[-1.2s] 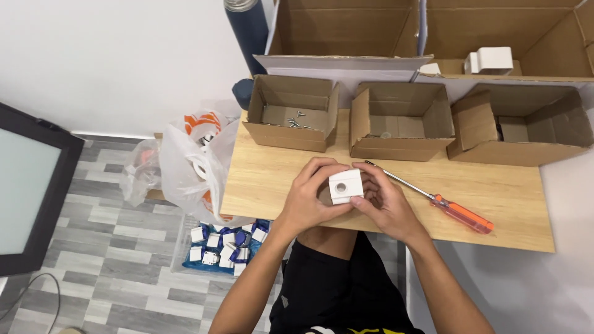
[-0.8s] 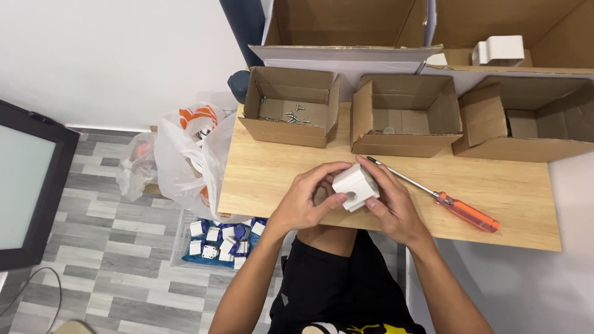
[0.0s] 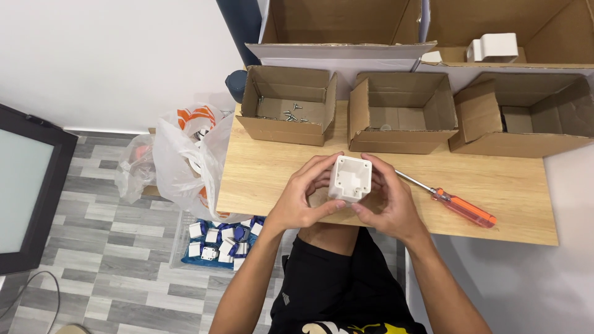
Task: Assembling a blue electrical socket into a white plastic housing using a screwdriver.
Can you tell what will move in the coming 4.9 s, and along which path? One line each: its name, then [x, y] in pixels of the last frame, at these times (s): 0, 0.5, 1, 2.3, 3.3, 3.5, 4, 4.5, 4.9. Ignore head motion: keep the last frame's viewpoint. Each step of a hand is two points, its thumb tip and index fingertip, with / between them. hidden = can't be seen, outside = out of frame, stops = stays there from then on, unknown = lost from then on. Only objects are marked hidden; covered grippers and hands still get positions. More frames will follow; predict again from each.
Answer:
left hand: [344, 205]/[340, 153] [338, 191]/[339, 155] [339, 196]/[337, 157] [348, 209]/[344, 159] [350, 210]/[339, 164] [347, 208]/[333, 156] [351, 208]/[339, 161] [354, 214]/[344, 165] [337, 195]/[339, 160]
right hand: [352, 207]/[366, 155] [350, 208]/[367, 158] [365, 194]/[368, 153] [373, 186]/[361, 162] [376, 190]/[364, 158] [369, 193]/[363, 164] [356, 203]/[353, 170] [344, 208]/[348, 178] [347, 203]/[371, 172]

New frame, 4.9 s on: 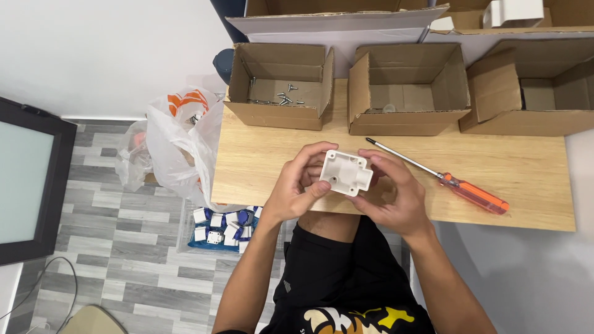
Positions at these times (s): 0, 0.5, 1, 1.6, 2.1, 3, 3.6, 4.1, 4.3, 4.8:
white plastic socket housing: [345, 173] [344, 175] [344, 173] [348, 172] [340, 180] [339, 180] [364, 165] outside outside [470, 4]
left hand: [332, 183]/[335, 145] [328, 189]/[334, 145] [336, 203]/[329, 145] [336, 187]/[338, 139] [336, 206]/[339, 154] [343, 210]/[332, 154] [345, 203]/[328, 144] [347, 193]/[345, 163] [347, 191]/[345, 164] [337, 243]/[339, 245]
right hand: [344, 192]/[368, 158] [349, 191]/[362, 179] [348, 190]/[365, 175] [354, 189]/[383, 171] [352, 196]/[367, 184] [361, 196]/[361, 181] [386, 186]/[391, 167] [503, 33]/[545, 10] [476, 34]/[495, 21] [457, 144]/[456, 144]

